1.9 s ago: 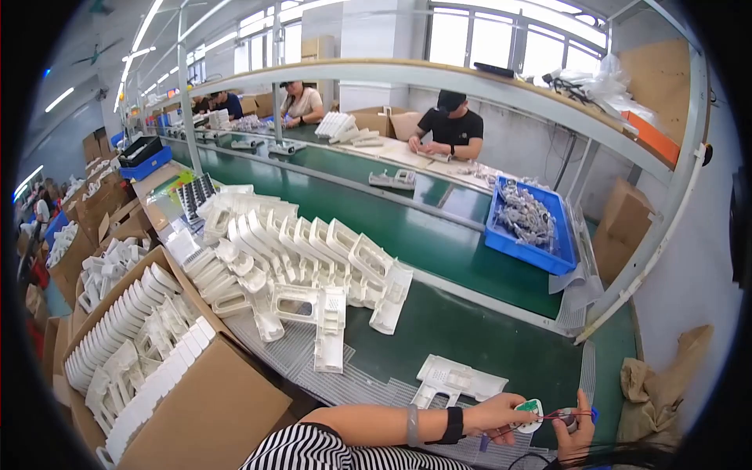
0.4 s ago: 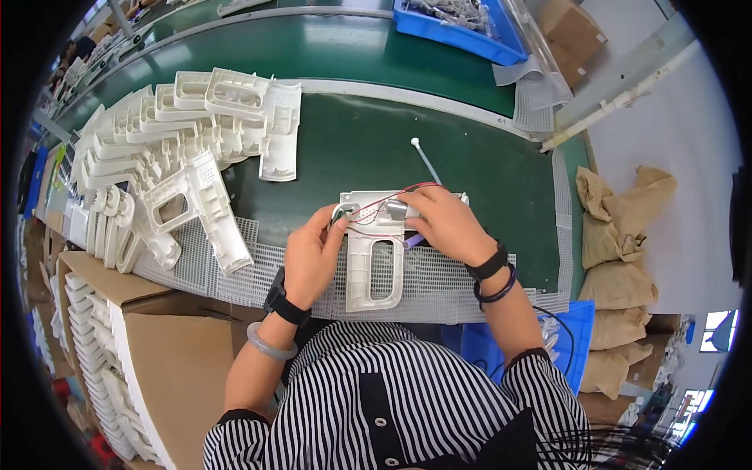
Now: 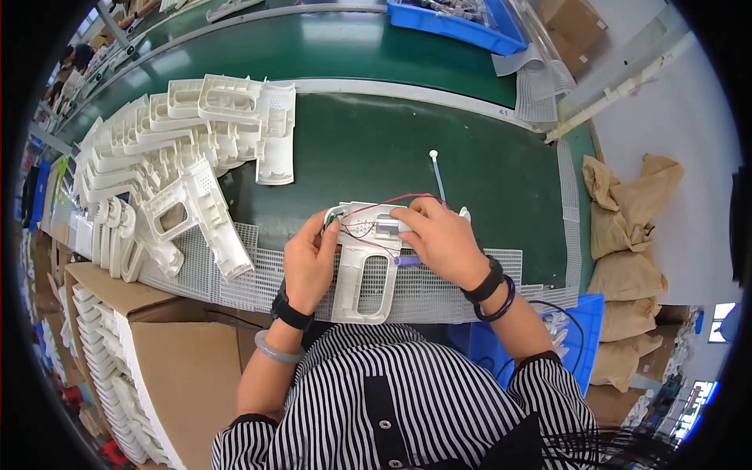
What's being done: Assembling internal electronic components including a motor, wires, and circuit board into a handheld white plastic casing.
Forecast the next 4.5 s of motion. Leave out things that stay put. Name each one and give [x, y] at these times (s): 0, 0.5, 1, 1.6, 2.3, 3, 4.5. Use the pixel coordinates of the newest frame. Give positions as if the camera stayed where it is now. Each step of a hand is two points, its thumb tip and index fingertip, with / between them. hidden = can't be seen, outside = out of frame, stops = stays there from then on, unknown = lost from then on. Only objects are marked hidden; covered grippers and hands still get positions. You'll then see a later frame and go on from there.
wired motor and circuit board assembly: [389, 227] [386, 229] [373, 227] [378, 228] [377, 228] [377, 227] [360, 230]
left hand: [337, 223]/[336, 209] [335, 233]/[325, 217] [330, 240]/[318, 235] [331, 227]/[318, 217] [333, 227]/[328, 198] [336, 231]/[335, 205] [348, 273]/[339, 254]
right hand: [404, 239]/[395, 214] [401, 239]/[393, 223] [393, 239]/[383, 219] [400, 244]/[391, 222] [398, 245]/[390, 223] [399, 245]/[391, 222] [370, 254]/[354, 238]

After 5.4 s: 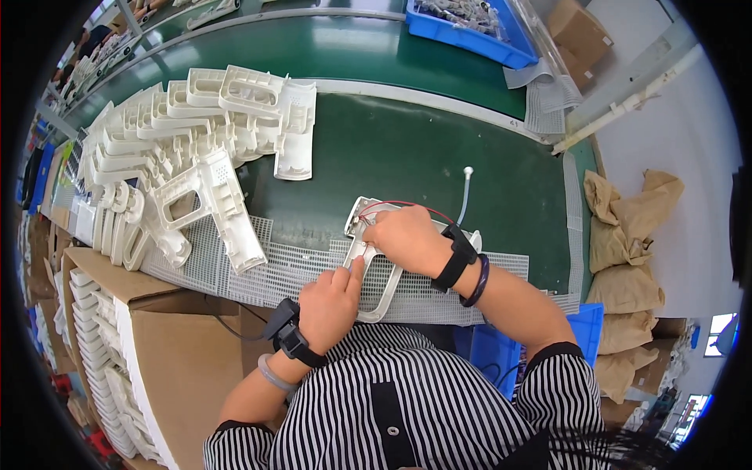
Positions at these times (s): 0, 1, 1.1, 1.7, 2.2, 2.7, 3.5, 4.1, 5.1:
white plastic casing half: [385, 241] [412, 245] [415, 242] [402, 253] [405, 251] [404, 240] [391, 238] stops
wired motor and circuit board assembly: [371, 221] [438, 242] [440, 241] [435, 260] [453, 266] [456, 253] [392, 230] stops
left hand: [350, 287]/[359, 257] [437, 220]/[452, 216] [436, 221]/[455, 216] [434, 264]/[444, 260] [439, 256]/[440, 253] [449, 252]/[465, 242] stops
right hand: [380, 243]/[379, 243] [451, 267]/[475, 235] [450, 268]/[472, 236] [444, 302]/[456, 276] [460, 295]/[478, 264] [470, 276]/[483, 235] stops

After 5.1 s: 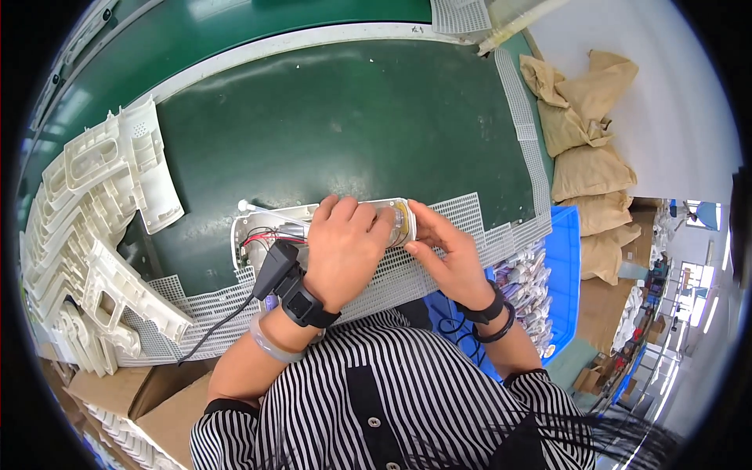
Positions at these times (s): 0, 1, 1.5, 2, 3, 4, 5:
white plastic casing half: [294, 241] [292, 240] [293, 241] [314, 247] [299, 248] [301, 248] [305, 247]
wired motor and circuit board assembly: [291, 233] [290, 233] [291, 232] [299, 237] [287, 233] [288, 232] [314, 232]
left hand: [377, 230]/[387, 210] [378, 234]/[388, 216] [378, 233]/[381, 222] [271, 262]/[271, 230] [285, 274]/[278, 249] [287, 273]/[278, 246] [304, 250]/[315, 226]
right hand: [405, 247]/[410, 199] [404, 255]/[413, 206] [397, 252]/[406, 206] [404, 235]/[393, 191] [371, 231]/[373, 227] [373, 257]/[368, 239] [373, 253]/[368, 237]

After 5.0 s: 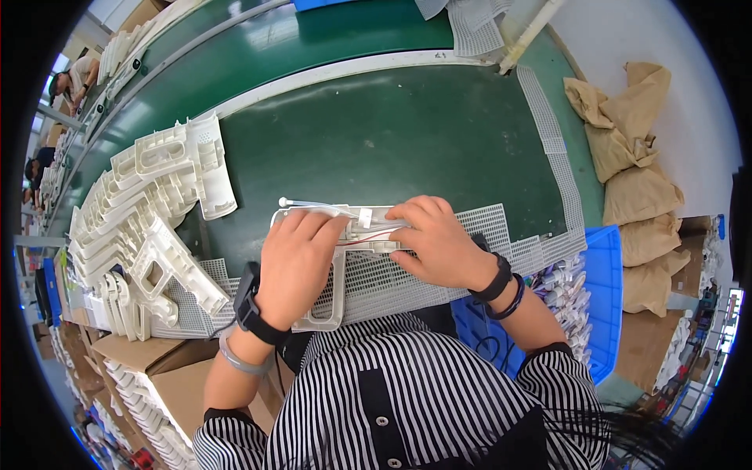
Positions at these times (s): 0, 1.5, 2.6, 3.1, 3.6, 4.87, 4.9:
white plastic casing half: [335, 241] [329, 243] [208, 91] [225, 3] stops
wired motor and circuit board assembly: [344, 229] [319, 231] [190, 89] [216, 3] stops
white plastic casing half: [172, 261] [172, 261] [172, 256] [186, 256] [196, 266] [268, 232] [269, 230]
left hand: [334, 245]/[345, 223] [297, 304]/[285, 281] [208, 311]/[206, 299] [205, 280]/[192, 278] [227, 237]/[216, 233] [328, 299]/[307, 258] [334, 301]/[321, 262]
right hand: [399, 256]/[395, 240] [440, 191]/[434, 172] [303, 54]/[302, 62] outside outside/[270, 1] [311, 192]/[316, 188] [313, 217]/[313, 197]

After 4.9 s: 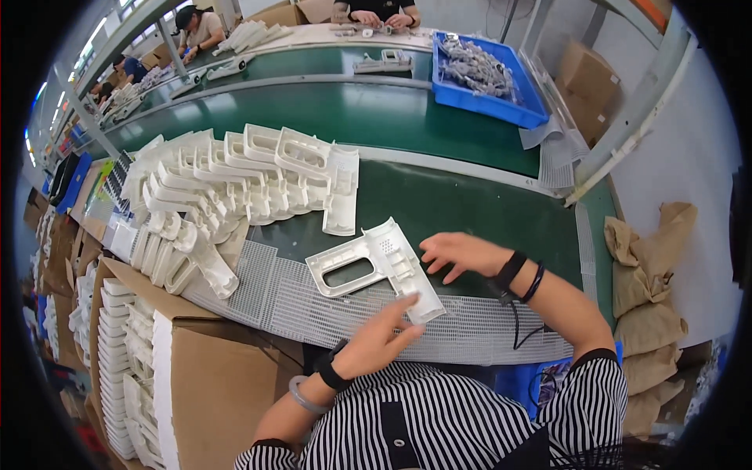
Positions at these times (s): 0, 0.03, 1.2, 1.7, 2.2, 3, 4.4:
white plastic casing half: [388, 261] [389, 259] [442, 271] [440, 263] [428, 261] [443, 270] [443, 270]
wired motor and circuit board assembly: hidden hidden hidden hidden [608, 428] [517, 235] [530, 235]
left hand: [413, 328]/[406, 294] [417, 331]/[415, 300] [391, 342]/[413, 319] [400, 334]/[421, 300] [389, 324]/[413, 303] [467, 225]/[473, 236] [519, 228]/[512, 225]
right hand: [430, 247]/[423, 248] [423, 265]/[418, 254] outside [550, 431]/[543, 445] [621, 432]/[617, 427] [526, 232]/[515, 226] [505, 274]/[522, 251]

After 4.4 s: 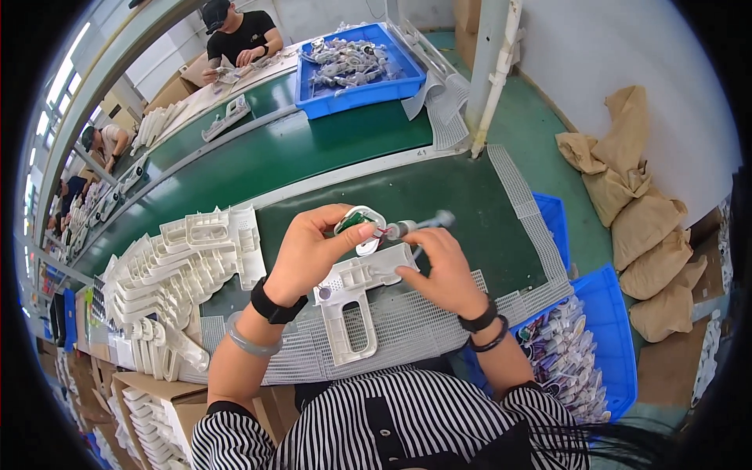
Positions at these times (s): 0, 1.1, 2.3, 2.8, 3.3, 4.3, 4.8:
white plastic casing half: [353, 286] [353, 286] [344, 301] [341, 312] [340, 311] [351, 304] [351, 304]
wired motor and circuit board assembly: [394, 229] [416, 250] [340, 286] [345, 296] [343, 296] [386, 222] [343, 43]
left hand: [371, 231]/[372, 227] [394, 178]/[378, 164] [310, 298]/[316, 298] [309, 312]/[305, 308] [312, 324]/[300, 310] [328, 226]/[316, 200] [281, 308]/[281, 290]
right hand: [403, 270]/[411, 240] [414, 250]/[416, 240] [354, 288]/[342, 272] [367, 303]/[355, 287] [364, 312]/[354, 283] [390, 238]/[386, 220] [351, 42]/[354, 47]

